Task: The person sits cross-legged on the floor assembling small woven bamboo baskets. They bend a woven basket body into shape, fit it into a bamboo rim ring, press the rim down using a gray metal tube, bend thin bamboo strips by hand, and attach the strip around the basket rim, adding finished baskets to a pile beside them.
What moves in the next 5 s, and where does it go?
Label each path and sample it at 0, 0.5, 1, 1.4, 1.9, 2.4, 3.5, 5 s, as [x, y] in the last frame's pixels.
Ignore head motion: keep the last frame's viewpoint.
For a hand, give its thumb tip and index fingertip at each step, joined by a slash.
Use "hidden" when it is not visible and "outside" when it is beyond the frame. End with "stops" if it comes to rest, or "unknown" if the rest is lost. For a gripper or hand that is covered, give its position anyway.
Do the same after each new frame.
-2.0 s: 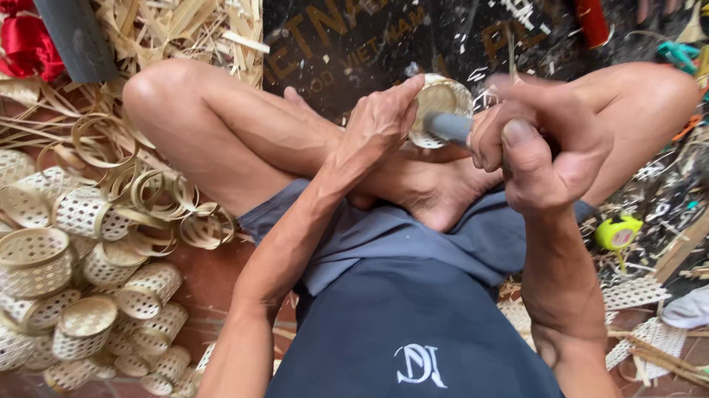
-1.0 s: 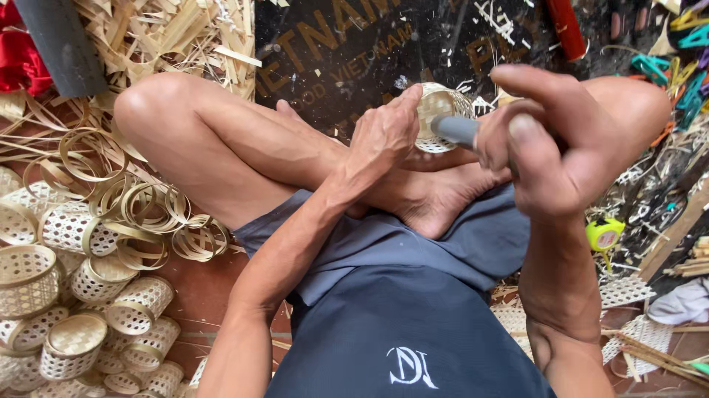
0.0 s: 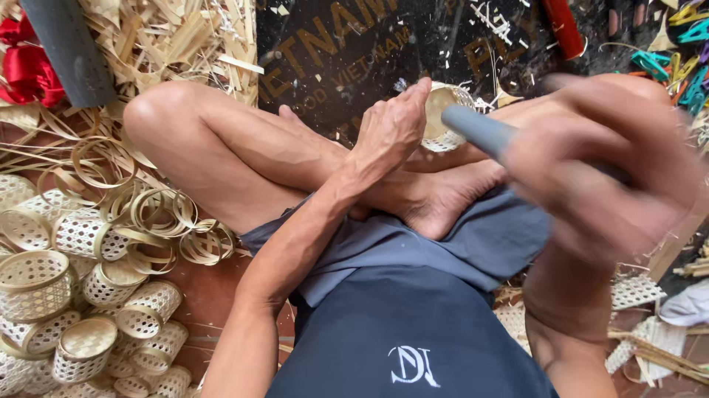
small woven bamboo basket: [445, 116] [378, 96] [380, 103] [376, 180] [358, 182] [350, 154] [351, 122] [370, 73]
slim gray tube: [487, 133] [605, 9] outside [417, 32] stops
left hand: [412, 103]/[419, 84] [353, 96]/[365, 75] [359, 105]/[369, 87] [371, 147]/[388, 143] [332, 132]/[342, 117] [334, 191]/[330, 180] [328, 142]/[313, 121] [346, 75]/[340, 70]
right hand: [539, 153]/[539, 85] [530, 60]/[574, 24] [440, 102]/[441, 98] [422, 204]/[418, 182] [404, 207]/[410, 189] [380, 189]/[381, 179] [377, 125]/[385, 123] [389, 66]/[395, 53]

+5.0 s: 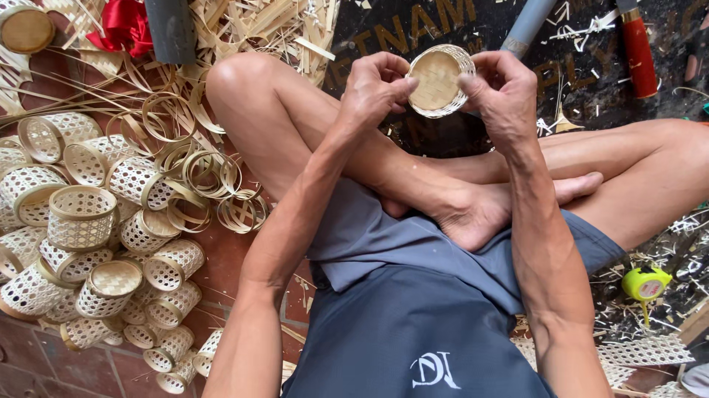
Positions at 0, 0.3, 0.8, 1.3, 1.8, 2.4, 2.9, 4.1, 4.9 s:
small woven bamboo basket: [440, 81] [441, 83] [437, 99] [450, 100] [451, 111] [452, 114] [460, 114] [487, 90] [486, 81]
left hand: [415, 79]/[409, 74] [413, 79]/[409, 75] [419, 83]/[417, 62] [432, 87]/[431, 52] [433, 79]/[444, 68] [443, 83]/[448, 77] [442, 94]/[453, 79] [472, 66]/[466, 44] [454, 85]/[448, 82]
right hand: [462, 76]/[469, 66] [457, 80]/[464, 64] [458, 94]/[465, 87] [468, 93]/[492, 74] [468, 82]/[476, 80] [454, 87]/[460, 74] [466, 104]/[485, 57] [499, 103]/[507, 85] [495, 93]/[504, 77]

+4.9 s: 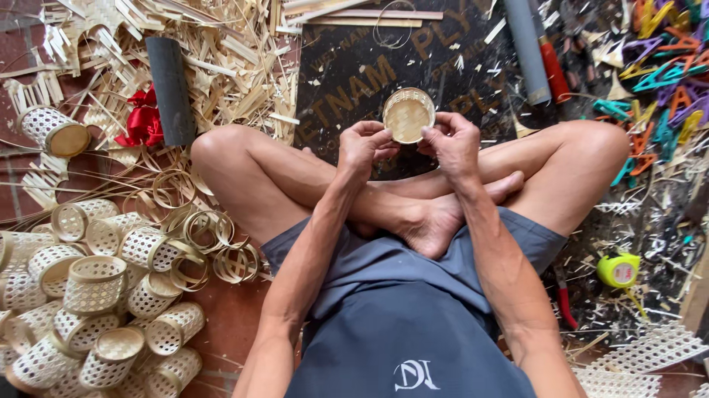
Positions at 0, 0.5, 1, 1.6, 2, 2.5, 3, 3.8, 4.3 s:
small woven bamboo basket: [409, 116] [428, 100] stops
slim gray tube: [526, 46] [526, 46] [526, 46] [526, 46] [526, 46] [522, 46] [513, 69] [414, 89] [465, 185]
thin bamboo strip: hidden hidden outside outside outside outside outside [535, 131] [450, 75]
left hand: [391, 126]/[388, 126] [416, 114]/[406, 111] [365, 115]/[365, 111] [379, 123]/[382, 123] [431, 51]/[429, 55] [537, 22]/[518, 31] [500, 42]/[523, 60] [380, 70]/[430, 117] [433, 177]/[454, 164]
right hand: [423, 126]/[428, 114] [438, 113]/[444, 101] outside outside outside [678, 36]/[666, 42] [626, 58]/[611, 65] [702, 181]/[655, 145] [438, 31]/[419, 37]

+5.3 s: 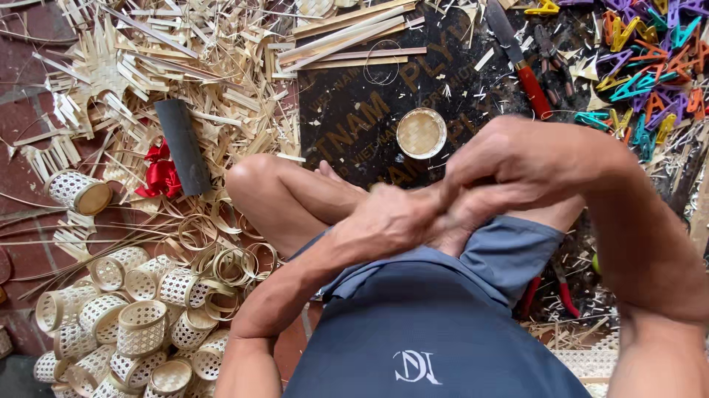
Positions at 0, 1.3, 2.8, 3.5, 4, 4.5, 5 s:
slim gray tube: hidden [360, 117] [339, 134] stops
thin bamboo strip: [441, 205] [374, 139] [381, 167] [336, 189] [341, 193] [324, 189] [385, 185]
dark metal cutting pliers: [553, 62] hidden [481, 154] [417, 215] [411, 225] [409, 227] [466, 182]
left hand: [454, 231]/[465, 196] [355, 112]/[364, 113] [376, 173]/[384, 167] [376, 205]/[380, 200] [373, 220]/[374, 214] [374, 216]/[373, 213] [308, 205]/[312, 203]
right hand: [460, 211]/[457, 199] [382, 155]/[386, 142] [480, 164]/[471, 150] [436, 249]/[437, 245] [443, 257]/[441, 253] [427, 262]/[427, 256] [469, 220]/[466, 207]

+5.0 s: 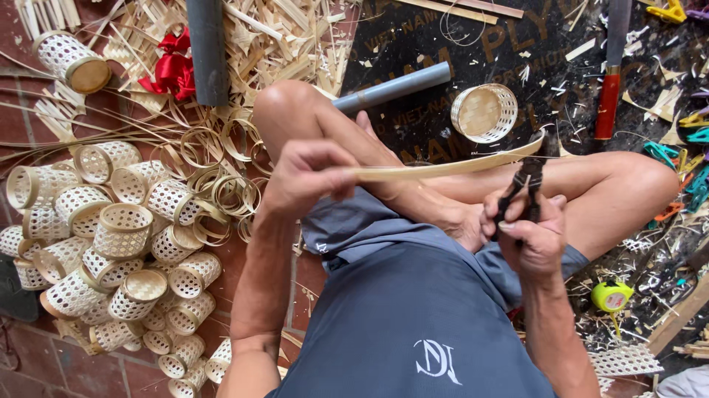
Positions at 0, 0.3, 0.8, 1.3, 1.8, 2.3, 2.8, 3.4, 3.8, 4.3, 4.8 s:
small woven bamboo basket: [484, 113] [484, 113] [484, 113] [484, 113] [484, 113] [484, 113] [484, 113] [476, 119] [481, 150] [483, 156] [483, 156]
thin bamboo strip: [443, 170] [362, 104] [411, 157] [401, 147] [380, 149] [405, 148] [441, 153] [601, 201] [583, 207] [527, 221] [478, 203]
dark metal cutting pliers: [524, 190] [459, 186] [497, 188] [477, 212] [472, 214] [585, 168] [683, 129] stops
left hand: [350, 166]/[355, 166] [286, 105]/[294, 84] [449, 174]/[457, 161] [446, 198]/[445, 190] [441, 197]/[439, 190] [384, 165]/[395, 158] [342, 110]/[360, 125] [473, 94]/[464, 90] [459, 151]/[450, 146] [424, 183]/[438, 177] [445, 245]/[450, 239]
right hand: [509, 230]/[511, 215] [464, 224]/[454, 205] [496, 214]/[502, 192] [489, 263]/[492, 259] [466, 246]/[476, 242] [630, 132]/[636, 123] [584, 139]/[577, 126] outside/[699, 265] [699, 282]/[670, 268] [614, 244]/[594, 229] [496, 261]/[499, 251]

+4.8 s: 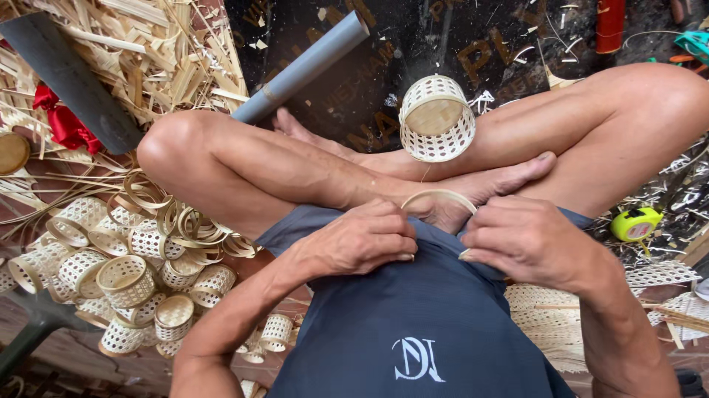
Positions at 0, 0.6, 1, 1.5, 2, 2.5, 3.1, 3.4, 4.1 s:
small woven bamboo basket: [436, 118] [436, 118] [439, 122] [405, 112] [419, 120] [419, 120] [419, 120] [419, 120] [420, 114]
thin bamboo strip: [439, 191] [504, 190] [580, 187] [544, 167] [536, 169] [473, 170] [432, 136] [420, 88] [421, 77]
left hand: [403, 260]/[408, 250] [377, 178]/[377, 163] [396, 107]/[396, 94] [381, 122]/[361, 91] [385, 117]/[374, 97] [348, 167]/[359, 153] [391, 201]/[398, 192] [398, 176]/[404, 166] [410, 146]/[412, 139]
right hand: [470, 257]/[473, 244] [484, 251]/[490, 238] [573, 268]/[584, 249] [578, 278]/[583, 244] [638, 261]/[622, 235] [610, 175]/[578, 173] [465, 193]/[469, 177] [444, 164]/[447, 155] [445, 160]/[440, 148]

